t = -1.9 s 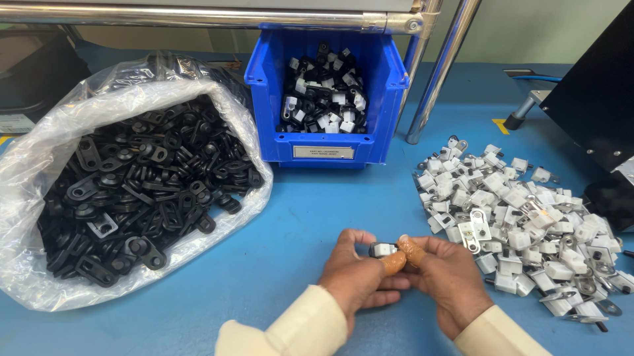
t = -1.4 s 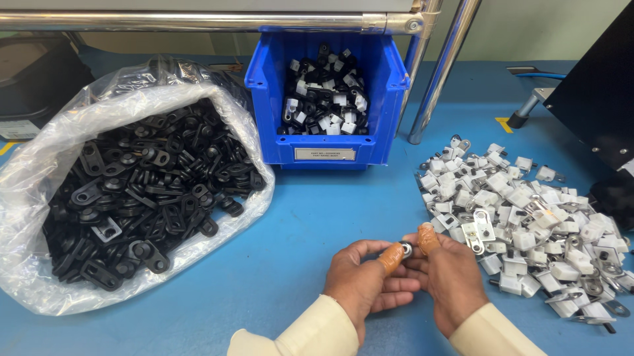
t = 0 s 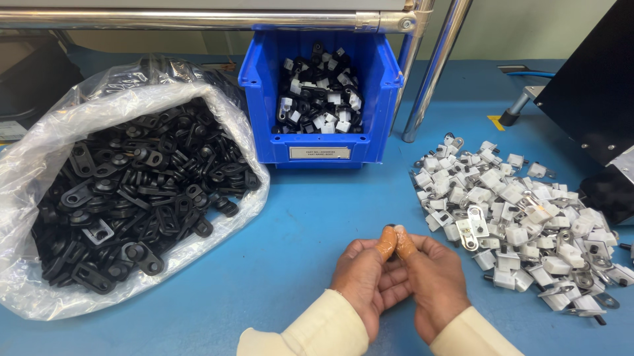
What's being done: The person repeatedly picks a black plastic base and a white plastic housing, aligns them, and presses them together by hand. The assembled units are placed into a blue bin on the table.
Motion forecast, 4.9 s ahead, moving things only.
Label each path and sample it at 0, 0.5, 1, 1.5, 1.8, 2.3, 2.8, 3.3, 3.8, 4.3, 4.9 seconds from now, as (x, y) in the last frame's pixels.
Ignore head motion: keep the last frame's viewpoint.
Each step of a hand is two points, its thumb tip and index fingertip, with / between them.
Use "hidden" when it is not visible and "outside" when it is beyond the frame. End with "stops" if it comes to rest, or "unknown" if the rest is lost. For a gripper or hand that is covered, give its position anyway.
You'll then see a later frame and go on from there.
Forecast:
assembled black and white unit: (392, 232) (388, 243) (394, 247) (383, 251) (360, 267) hidden hidden hidden hidden hidden hidden
black plastic base: (225, 207) (225, 207) (225, 207) (225, 207) (225, 207) (225, 207) (233, 204) (319, 250) (336, 252) (343, 266) (349, 281)
white housing with metal tab: hidden hidden hidden hidden hidden hidden (438, 219) (431, 233) (409, 246) (381, 240) (373, 235)
left hand: (389, 235)/(386, 244) (378, 228)/(387, 246) (385, 238)/(388, 246) (373, 236)/(379, 249) (331, 250)/(335, 260) (236, 221)/(235, 193) (244, 220)/(243, 196) (338, 225)/(319, 233) (347, 227)/(333, 238) (355, 281)/(342, 259) (360, 272)/(338, 273)
right hand: (403, 233)/(393, 246) (408, 233)/(397, 242) (410, 233)/(398, 239) (394, 248)/(385, 239) (364, 248)/(357, 248) (365, 256)/(356, 247) (440, 228)/(443, 212) (437, 233)/(441, 208) (415, 232)/(422, 226) (376, 252)/(380, 226) (371, 245)/(378, 224)

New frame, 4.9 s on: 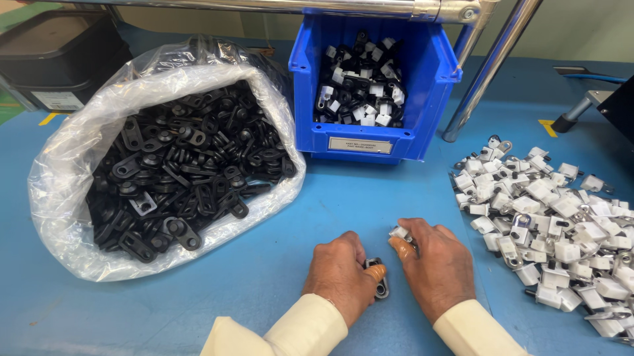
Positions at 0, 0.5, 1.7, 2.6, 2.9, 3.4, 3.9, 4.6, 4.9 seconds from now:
black plastic base: (378, 280) (407, 275) (406, 286) (393, 270) (393, 267) (394, 263) (403, 274) (395, 271) (394, 272)
white housing with metal tab: (400, 235) (414, 253) (412, 268) (402, 273) (402, 270) (402, 258) (404, 255) (398, 260) (399, 260)
left hand: (385, 272)/(362, 270) (399, 261)/(389, 260) (387, 268)/(382, 286) (389, 269)/(382, 282) (380, 274)/(373, 285) (403, 283)/(390, 288) (403, 264)/(391, 281) (390, 273)/(376, 262) (401, 271)/(381, 262)
right hand: (397, 245)/(406, 225) (412, 263)/(417, 245) (407, 273)/(418, 261) (395, 280)/(404, 258) (391, 279)/(401, 257) (400, 264)/(405, 251) (409, 260)/(399, 245) (398, 252)/(402, 254) (400, 257)/(400, 261)

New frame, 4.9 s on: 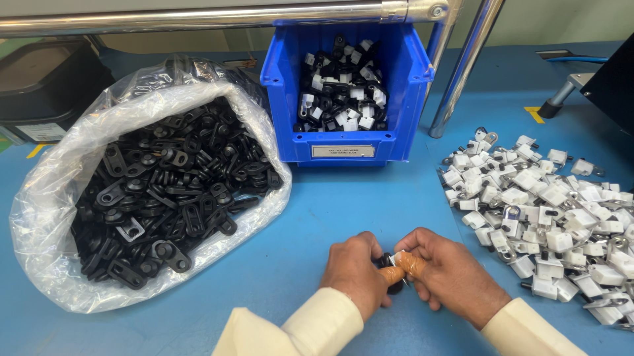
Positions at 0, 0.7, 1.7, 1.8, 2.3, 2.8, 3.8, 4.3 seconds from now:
black plastic base: (390, 274) (398, 277) (389, 262) (389, 261) (378, 254) (392, 254) (387, 239) (378, 238)
white housing with metal tab: (398, 259) (396, 256) (395, 259) (394, 258) (386, 250) (399, 255) (392, 243) (382, 240)
left hand: (399, 270)/(379, 263) (388, 259)/(374, 257) (404, 275)/(387, 280) (405, 275)/(387, 278) (391, 269)/(369, 234) (401, 273)/(396, 246) (403, 254)/(388, 236) (392, 254)/(376, 236)
right hand: (398, 257)/(399, 260) (393, 259)/(392, 254) (399, 249)/(399, 257) (394, 250)/(401, 258) (411, 239)/(397, 264) (423, 253)/(415, 259) (412, 249)/(404, 260) (408, 245)/(399, 251)

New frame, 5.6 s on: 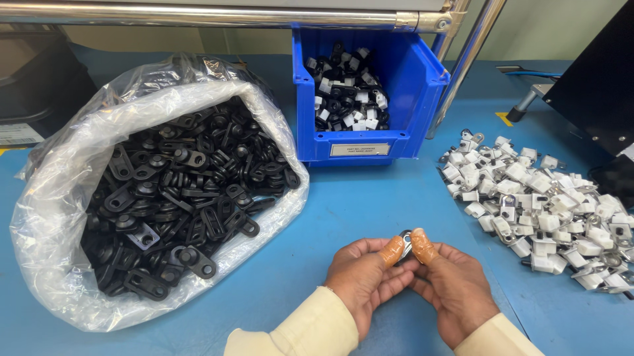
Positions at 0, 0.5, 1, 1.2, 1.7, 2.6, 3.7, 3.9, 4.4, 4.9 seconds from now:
black plastic base: (404, 247) (401, 238) (400, 234) (405, 241) (400, 245) (399, 243) (395, 244) (394, 253) hidden hidden
white housing with metal tab: (407, 244) (403, 236) (402, 232) (408, 237) (403, 247) (404, 243) (399, 244) (398, 251) hidden hidden
left hand: (394, 251)/(396, 246) (398, 244)/(392, 246) (399, 238)/(393, 244) (405, 245)/(398, 245) (407, 250)/(397, 251) (406, 251)/(393, 247) (402, 255)/(393, 245) (403, 263)/(391, 255) (316, 242)/(314, 239) (245, 206)/(238, 186)
right hand: (419, 238)/(410, 248) (419, 233)/(407, 242) (417, 239)/(404, 244) (422, 233)/(409, 243) (424, 219)/(409, 237) (417, 246)/(410, 251) (414, 251)/(407, 238) (414, 252)/(400, 242) (403, 166)/(397, 158) (463, 266)/(459, 261)

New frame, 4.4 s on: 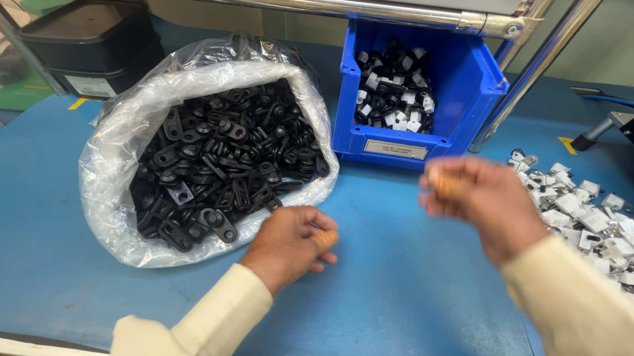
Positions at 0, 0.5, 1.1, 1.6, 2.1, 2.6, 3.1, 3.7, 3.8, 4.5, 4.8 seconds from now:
black plastic base: hidden hidden (294, 157) (380, 254) (381, 260) (394, 264) (425, 289) (412, 278) (408, 278) (419, 292) (408, 271)
white housing with metal tab: hidden hidden hidden (470, 282) (457, 256) (442, 251) (436, 272) (425, 275) (422, 276) (419, 272) (417, 267)
left hand: (334, 236)/(333, 233) (274, 188)/(271, 168) (303, 166)/(301, 152) (374, 252)/(375, 244) (374, 245)/(371, 239) (385, 253)/(374, 256) (418, 277)/(397, 274) (400, 268)/(402, 280) (404, 269)/(402, 280) (408, 267)/(400, 276) (419, 287)/(403, 291)
right hand: (439, 177)/(434, 168) (487, 296)/(483, 290) (571, 304)/(596, 291) (477, 295)/(485, 265) (449, 264)/(454, 243) (438, 260)/(449, 236) (434, 282)/(439, 264) (419, 283)/(430, 263) (417, 285)/(426, 265) (414, 276)/(419, 268) (422, 273)/(414, 260)

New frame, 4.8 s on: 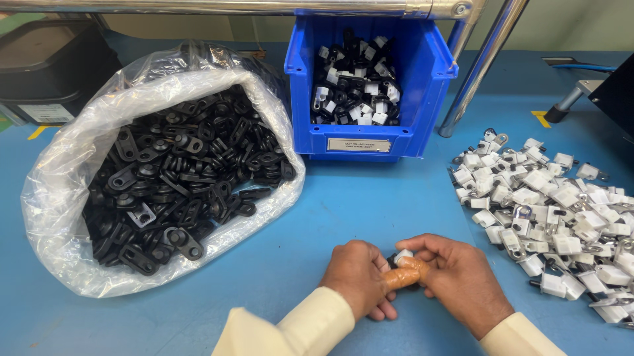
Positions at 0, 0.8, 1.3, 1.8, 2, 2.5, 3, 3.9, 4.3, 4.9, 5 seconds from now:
black plastic base: (392, 262) (395, 278) (394, 274) (392, 264) (392, 259) (387, 254) (376, 259) (386, 258) (395, 259) (391, 250) (395, 254)
white housing with metal tab: (403, 257) (401, 256) (401, 262) (399, 260) (398, 257) (395, 249) (380, 250) (390, 256) (387, 246) (383, 245) (387, 252)
left hand: (404, 277)/(389, 283) (390, 267)/(384, 269) (387, 279)/(393, 262) (391, 268)/(386, 270) (387, 278)/(386, 267) (396, 269)/(386, 269) (381, 267)/(377, 243) (399, 269)/(390, 244) (390, 261)/(383, 238) (396, 255)/(381, 241) (402, 259)/(388, 245)
right hand: (408, 262)/(400, 250) (403, 258)/(400, 244) (397, 251)/(405, 256) (396, 246)/(404, 255) (400, 244)/(403, 253) (393, 249)/(401, 255) (386, 241)/(391, 245) (409, 249)/(406, 251) (409, 257)/(405, 264) (416, 249)/(405, 259) (410, 250)/(405, 261)

